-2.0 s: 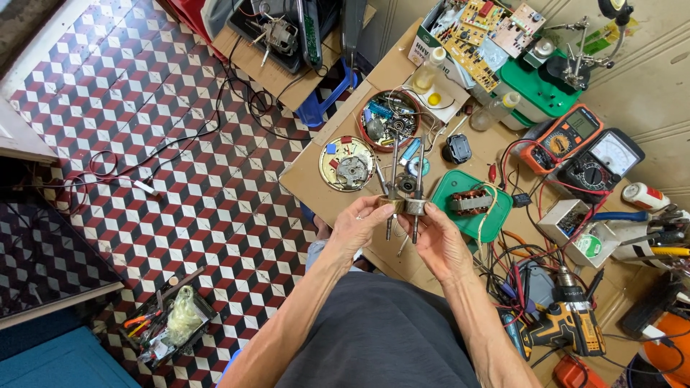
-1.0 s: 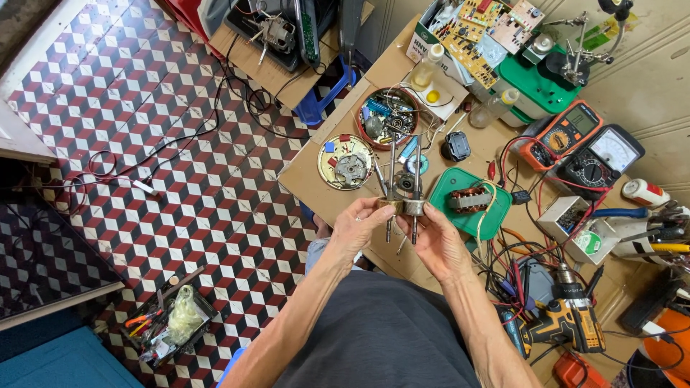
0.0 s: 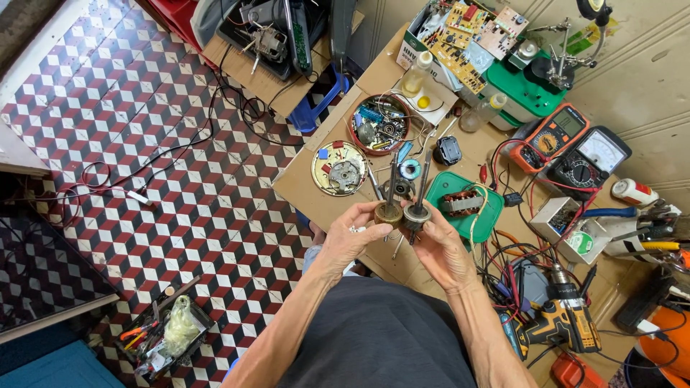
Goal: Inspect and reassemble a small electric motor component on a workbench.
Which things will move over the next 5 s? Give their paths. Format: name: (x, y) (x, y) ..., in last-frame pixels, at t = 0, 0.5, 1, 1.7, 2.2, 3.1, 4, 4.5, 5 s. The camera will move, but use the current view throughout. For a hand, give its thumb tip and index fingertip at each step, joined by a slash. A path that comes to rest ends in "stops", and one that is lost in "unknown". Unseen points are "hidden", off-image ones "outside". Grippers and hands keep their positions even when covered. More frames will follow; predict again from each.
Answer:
brass-colored rotor with shaft: (388, 213) (387, 216) (387, 212) (365, 222) (368, 216) (354, 207) stops
silver rotor with shaft: (416, 217) (415, 218) (413, 216) (431, 242) (451, 255) (452, 270) (486, 316) (482, 314) (501, 311)
copper-wound stator with cream lead: (463, 203) (463, 203) (463, 203) (463, 203) (463, 203) (463, 203) (463, 201) (465, 202) (486, 203)
crumpled white tissue: (358, 230) (356, 231) (356, 229) hidden hidden hidden (424, 229) (437, 228) (454, 222)
left hand: (386, 227)/(384, 205) (385, 230)/(384, 207) (384, 226)/(381, 206) (370, 224)/(361, 220) (368, 210)/(358, 204) (454, 279)/(439, 280) (466, 204)/(437, 206) (475, 206)/(439, 201) (493, 206)/(477, 209)
right hand: (427, 224)/(414, 198) (426, 227)/(415, 200) (425, 224)/(411, 201) (440, 244)/(432, 232) (451, 264)/(461, 244) (438, 283)/(462, 273) (490, 322)/(489, 313) (488, 319)/(484, 311) (508, 315)/(502, 306)

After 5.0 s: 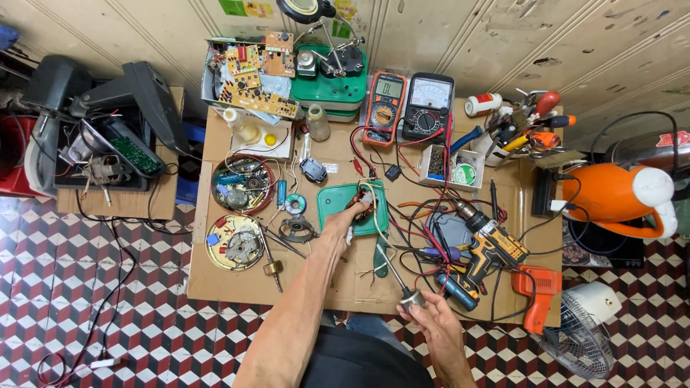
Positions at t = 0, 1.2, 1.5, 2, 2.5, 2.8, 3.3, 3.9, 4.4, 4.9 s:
silver rotor with shaft: (412, 301) (416, 199) (448, 220) (458, 303) (401, 234) (377, 216) (360, 201) (351, 199) (352, 199) (363, 204)
copper-wound stator with cream lead: (362, 203) (375, 201) (383, 216) (308, 190) (312, 197) (321, 193) (337, 193) (340, 194) (347, 195) (358, 206)
crumpled white tissue: (348, 235) (359, 233) (363, 232) (297, 239) (296, 251) (305, 247) (316, 258) (317, 259) (324, 261) (334, 233)
left hand: (367, 204)/(363, 208) (392, 216)/(357, 194) (398, 237)/(357, 200) (275, 177)/(318, 188) (300, 193)/(318, 197) (315, 194)/(336, 199) (332, 195)/(333, 206) (337, 196)/(341, 208) (341, 198)/(347, 207) (362, 219)/(342, 202)
right hand: (416, 304)/(414, 293) (428, 200)/(421, 201) (467, 223)/(449, 215) (465, 321)/(479, 283) (397, 253)/(415, 219) (372, 231)/(389, 204) (361, 216)/(372, 189) (377, 204)/(373, 187) (380, 200)/(381, 188) (393, 217)/(382, 210)

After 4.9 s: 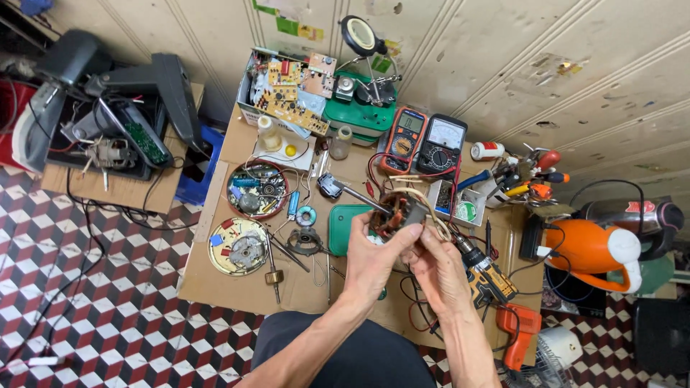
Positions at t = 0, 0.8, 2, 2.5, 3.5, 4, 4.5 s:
silver rotor with shaft: (398, 217) (431, 234) (418, 225) (417, 223) (401, 218) (416, 235) (454, 275)
copper-wound stator with cream lead: (401, 217) (428, 236) (417, 226) (416, 223) (403, 215) (398, 212) (378, 203)
crumpled white tissue: (375, 239) (395, 253) (387, 245) (386, 242) (374, 235) (370, 231) (367, 257)
left hand: (411, 227)/(380, 213) (444, 263)/(395, 217) (435, 249)/(386, 210) (435, 246)/(384, 208) (411, 223)/(382, 215) (406, 218)/(377, 211) (379, 201)/(369, 213)
right hand: (427, 232)/(414, 224) (448, 252)/(435, 229) (431, 240)/(426, 221) (433, 236)/(420, 221) (424, 236)/(417, 231) (436, 247)/(428, 247) (471, 288)/(465, 288)

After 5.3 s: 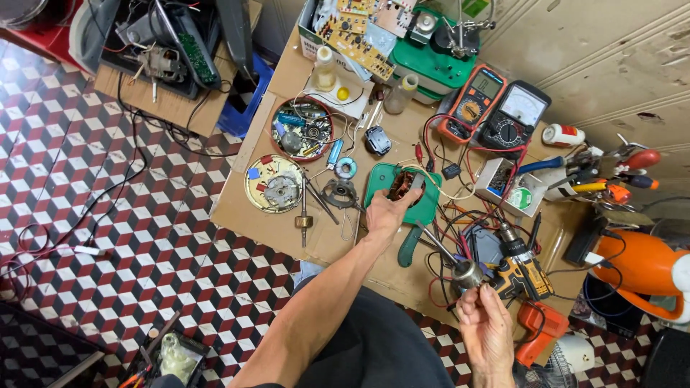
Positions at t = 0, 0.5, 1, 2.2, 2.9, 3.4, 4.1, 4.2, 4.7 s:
brass-colored rotor with shaft: (304, 222) (304, 222) (304, 222) (304, 222) (357, 252) (345, 245) (298, 241) (289, 237) (291, 243)
silver rotor with shaft: (467, 276) (428, 241) (369, 252) (238, 246) (304, 233) (308, 227) stops
crumpled white tissue: hidden hidden (323, 302) (206, 261) (275, 262) (282, 256) (267, 278) (258, 275) (251, 283)
left hand: (419, 193)/(381, 192) (386, 236)/(389, 233) (338, 251)/(349, 242) (224, 245)/(232, 247) (296, 230)/(298, 234) (298, 222)/(301, 230) (297, 243)/(304, 245) (285, 234)/(295, 241) (281, 243)/(294, 243)
right hand: (490, 289)/(480, 291) (451, 252)/(443, 252) (394, 255)/(387, 258) (288, 234)/(308, 222) (340, 254)/(357, 239) (332, 252)/(354, 226) (292, 254)/(311, 223) (300, 253)/(314, 233) (298, 253)/(293, 266)

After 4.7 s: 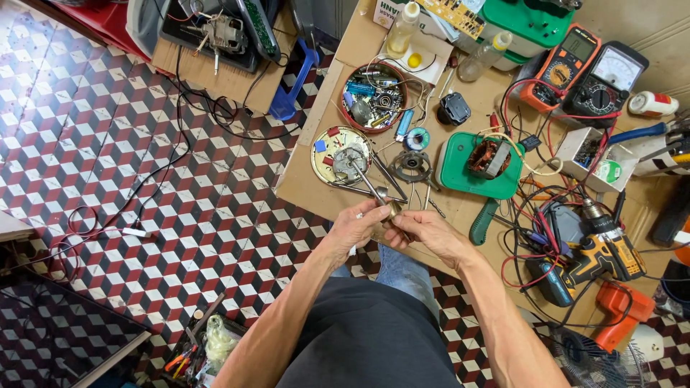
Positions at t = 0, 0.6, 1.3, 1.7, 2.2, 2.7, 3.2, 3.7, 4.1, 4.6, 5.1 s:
brass-colored rotor with shaft: (391, 209) (398, 209) (399, 206) (355, 168) (398, 231) (467, 214) (463, 208) stops
silver rotor with shaft: (379, 194) (379, 194) (379, 194) (379, 194) (379, 194) (379, 194) (379, 194) (378, 198) (380, 204) (430, 210) (458, 214)
crumpled white tissue: (353, 249) (352, 251) (375, 247) (343, 216) (388, 268) (463, 247) (458, 243) (416, 235) (375, 227) (434, 267) (463, 270)
small dark washer: hidden hidden hidden (423, 234) (457, 237) (531, 236) (530, 231) (460, 215) (464, 220) (494, 219) (513, 222)
left hand: (385, 208)/(392, 209) (385, 205)/(401, 199) (407, 208)/(408, 199) (359, 164)/(358, 168) (396, 222)/(389, 231) (460, 208)/(456, 219) (449, 204)/(447, 210) (378, 187)/(374, 203) (372, 198)/(380, 203) (426, 218)/(428, 222) (444, 218)/(465, 222)
right hand: (396, 219)/(389, 234) (400, 221)/(386, 228) (405, 223)/(408, 231) (423, 240)/(422, 230) (464, 239)/(459, 234) (544, 239)/(532, 229) (543, 232)/(533, 230) (468, 218)/(461, 211) (473, 224)/(466, 217) (507, 225)/(495, 212) (527, 230)/(515, 216)

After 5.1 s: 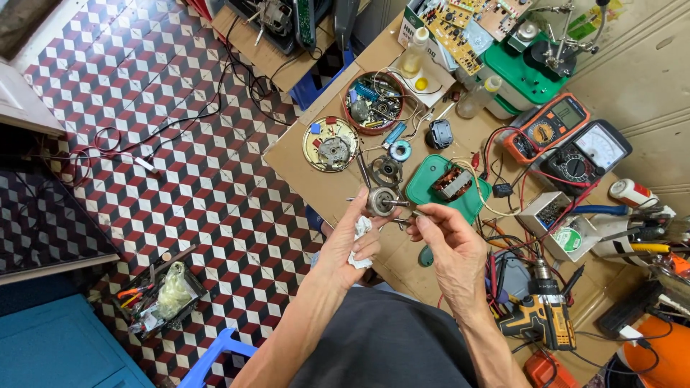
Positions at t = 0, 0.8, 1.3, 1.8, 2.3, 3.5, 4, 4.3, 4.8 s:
silver rotor with shaft: (382, 202) (380, 205) (379, 209) (382, 211) (384, 213) (391, 211) stops
crumpled white tissue: (361, 244) (360, 250) (360, 274) (361, 275) (363, 274) (366, 271) (365, 271) (362, 275) (352, 229)
small dark washer: (415, 212) (414, 217) (388, 214) (389, 217) hidden hidden hidden hidden hidden
left hand: (358, 190)/(379, 203) (360, 196)/(376, 206) (362, 206)/(371, 214) (364, 208)/(373, 214) (370, 208)/(376, 215) (378, 204)/(380, 213) (376, 206)/(379, 213) (378, 212)/(381, 210) (382, 218)/(386, 202)
right hand: (423, 222)/(419, 209) (425, 220)/(415, 211) (390, 222)/(394, 209) (391, 223)/(394, 213) (394, 225)/(400, 215) (397, 225)/(402, 212) (400, 228)/(403, 215) (405, 219)/(401, 220) (407, 219)/(409, 230)

